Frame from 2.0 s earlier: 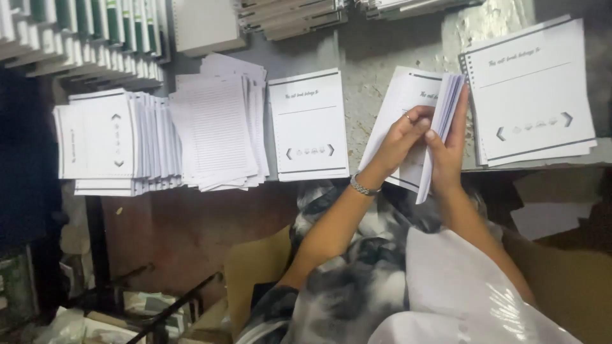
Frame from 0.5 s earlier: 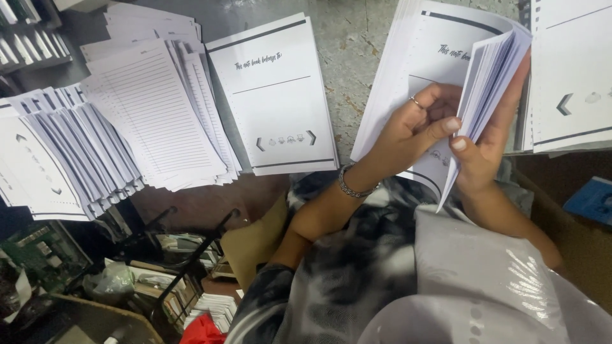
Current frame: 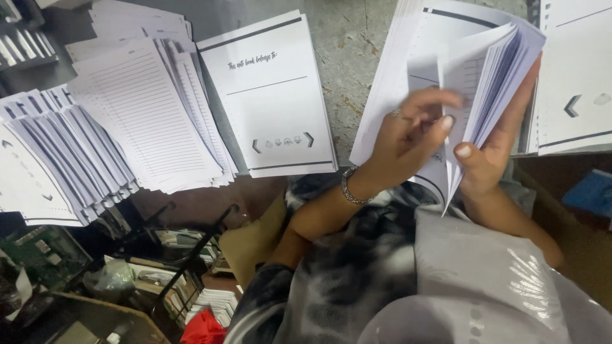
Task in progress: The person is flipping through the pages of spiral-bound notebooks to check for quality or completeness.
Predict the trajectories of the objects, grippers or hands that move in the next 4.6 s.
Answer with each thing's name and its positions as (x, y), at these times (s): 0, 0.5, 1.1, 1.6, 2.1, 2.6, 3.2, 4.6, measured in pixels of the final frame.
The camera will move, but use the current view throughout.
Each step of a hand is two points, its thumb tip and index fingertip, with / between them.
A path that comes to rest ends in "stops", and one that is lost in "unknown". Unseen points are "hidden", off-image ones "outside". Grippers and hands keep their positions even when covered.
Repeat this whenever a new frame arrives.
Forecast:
left hand: (446, 121)/(458, 102) (456, 130)/(457, 120) (453, 133)/(457, 112) (451, 127)/(437, 69) (454, 132)/(454, 110) (452, 128)/(457, 106) (446, 123)/(450, 89) (458, 136)/(456, 106)

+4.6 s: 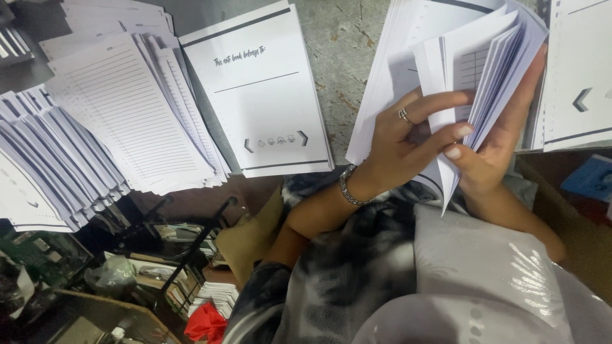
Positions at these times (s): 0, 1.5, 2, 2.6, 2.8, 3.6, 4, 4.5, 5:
bundle of white lined notebook pages: (475, 96) (473, 96) (474, 97) (474, 96) (473, 97) (468, 97) (457, 96) stops
left hand: (463, 133)/(460, 101) (461, 130)/(458, 92) (462, 136)/(462, 92) (456, 123)/(449, 69) (463, 142)/(464, 97) (453, 122)/(474, 88) (450, 126)/(448, 80) (441, 122)/(448, 76) (447, 122)/(445, 80)
right hand: (449, 137)/(544, 61) (442, 141)/(540, 61) (442, 147)/(541, 62) (443, 148)/(541, 57) (444, 153)/(541, 59) (485, 134)/(530, 49) (455, 129)/(509, 68) stops

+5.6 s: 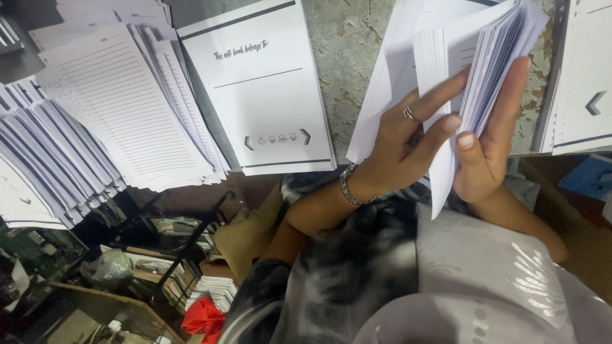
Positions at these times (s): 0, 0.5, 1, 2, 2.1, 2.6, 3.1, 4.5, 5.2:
bundle of white lined notebook pages: (466, 94) (466, 94) (465, 93) (464, 92) (465, 92) (464, 92) (470, 94) (458, 135) (459, 130)
right hand: (463, 133)/(523, 68) (462, 133)/(522, 70) (463, 134)/(522, 69) (464, 133)/(521, 68) (463, 133)/(522, 68) (465, 130)/(522, 68) (473, 128)/(528, 64) (473, 140)/(535, 71) (473, 133)/(536, 57)

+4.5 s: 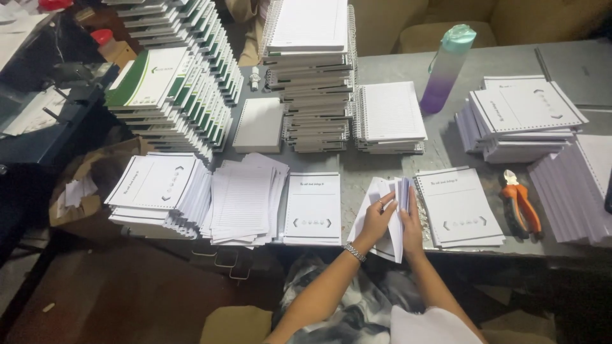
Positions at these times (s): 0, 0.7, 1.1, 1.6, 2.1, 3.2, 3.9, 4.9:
bundle of white lined notebook pages: (398, 212) (397, 209) (399, 208) (400, 198) stops

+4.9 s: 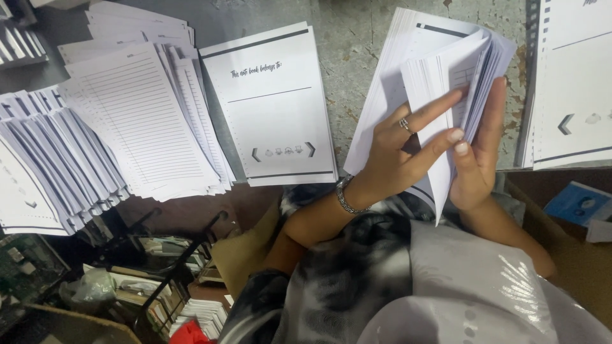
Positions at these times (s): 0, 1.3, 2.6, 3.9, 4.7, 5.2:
left hand: (457, 134)/(453, 96) (448, 127)/(449, 87) (454, 133)/(453, 98) (452, 135)/(455, 101) (456, 137)/(454, 101) (452, 131)/(448, 84)

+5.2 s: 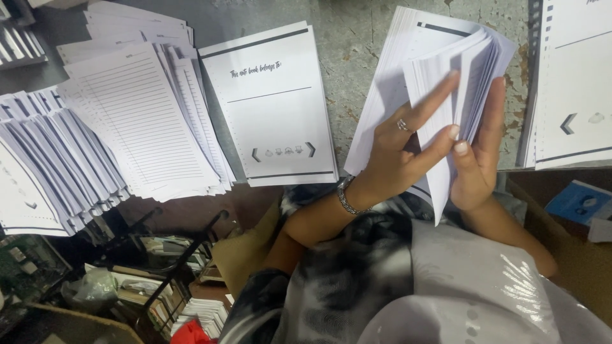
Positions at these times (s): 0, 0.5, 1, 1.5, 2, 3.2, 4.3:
left hand: (453, 129)/(449, 82) (452, 129)/(455, 107) (454, 125)/(463, 101) (453, 136)/(454, 103) stops

